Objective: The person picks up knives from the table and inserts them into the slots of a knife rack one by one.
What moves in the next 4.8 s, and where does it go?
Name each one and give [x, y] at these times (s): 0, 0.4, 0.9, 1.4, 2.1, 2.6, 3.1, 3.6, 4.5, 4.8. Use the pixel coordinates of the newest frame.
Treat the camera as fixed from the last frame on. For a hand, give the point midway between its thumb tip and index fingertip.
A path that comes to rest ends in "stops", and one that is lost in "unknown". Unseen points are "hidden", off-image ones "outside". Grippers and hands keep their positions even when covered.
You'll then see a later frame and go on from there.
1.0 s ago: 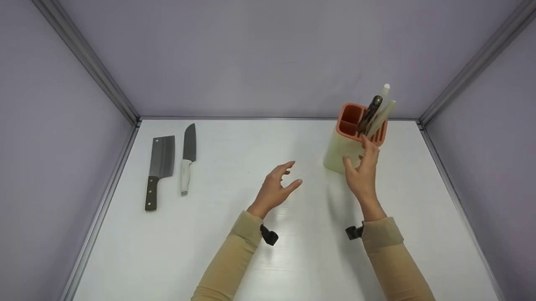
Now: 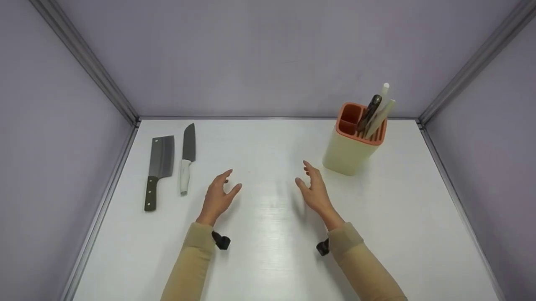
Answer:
white-handled santoku knife: [188, 159] [188, 159] [188, 159] [197, 159] [209, 164] [208, 163] [211, 164] [227, 169] [257, 160] [269, 161]
left hand: [238, 176] [216, 173] [199, 172] [210, 177] [223, 178] [219, 174] [223, 174] [243, 177] [268, 162] [274, 159]
right hand: [301, 168] [288, 171] [276, 175] [270, 178] [265, 183] [258, 185] [258, 184] [269, 172] [276, 160] [277, 154]

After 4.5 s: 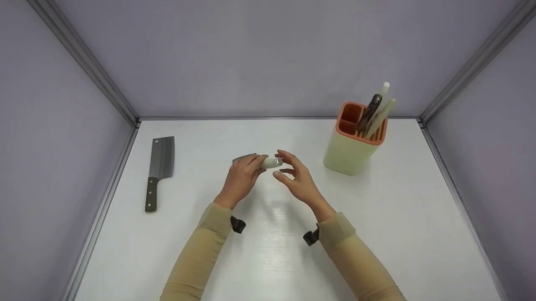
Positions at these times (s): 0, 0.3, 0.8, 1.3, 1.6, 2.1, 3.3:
white-handled santoku knife: [257, 161] [269, 161] [276, 162] [279, 166] [283, 167] [288, 168] [330, 168]
left hand: [268, 162] [274, 159] [281, 159] [287, 158] [289, 160] [291, 161] [298, 166]
right hand: [276, 161] [277, 154] [281, 150] [286, 148] [289, 146] [293, 144] [333, 141]

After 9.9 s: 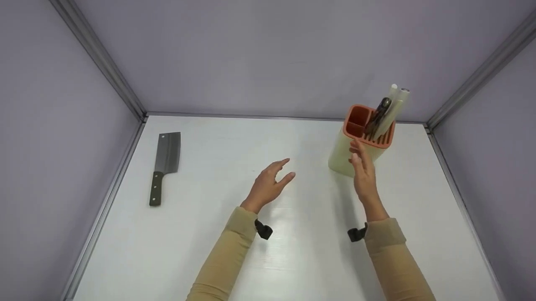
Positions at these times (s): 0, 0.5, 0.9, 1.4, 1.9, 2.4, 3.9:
dark-handled cleaver: [165, 165] [165, 165] [165, 165] [165, 165] [165, 165] [166, 165] [186, 167]
left hand: [292, 165] [267, 165] [242, 168] [214, 172] [182, 176] [175, 180] [206, 179]
right hand: [354, 147] [320, 159] [302, 166] [284, 172] [275, 174] [271, 176] [256, 177]

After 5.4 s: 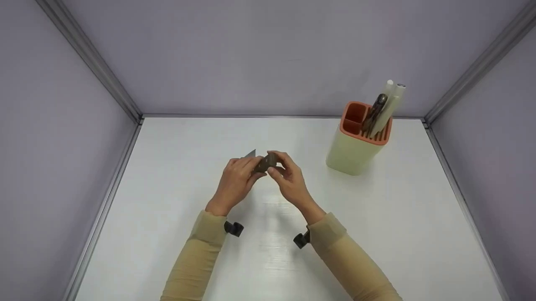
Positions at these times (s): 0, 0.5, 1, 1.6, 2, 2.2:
dark-handled cleaver: [257, 163] [272, 164] [277, 172] [299, 173] [309, 173] [316, 173]
left hand: [266, 165] [278, 163] [284, 167] [294, 173] [296, 173] [297, 170]
right hand: [268, 159] [277, 154] [284, 153] [303, 145] [317, 144] [325, 143]

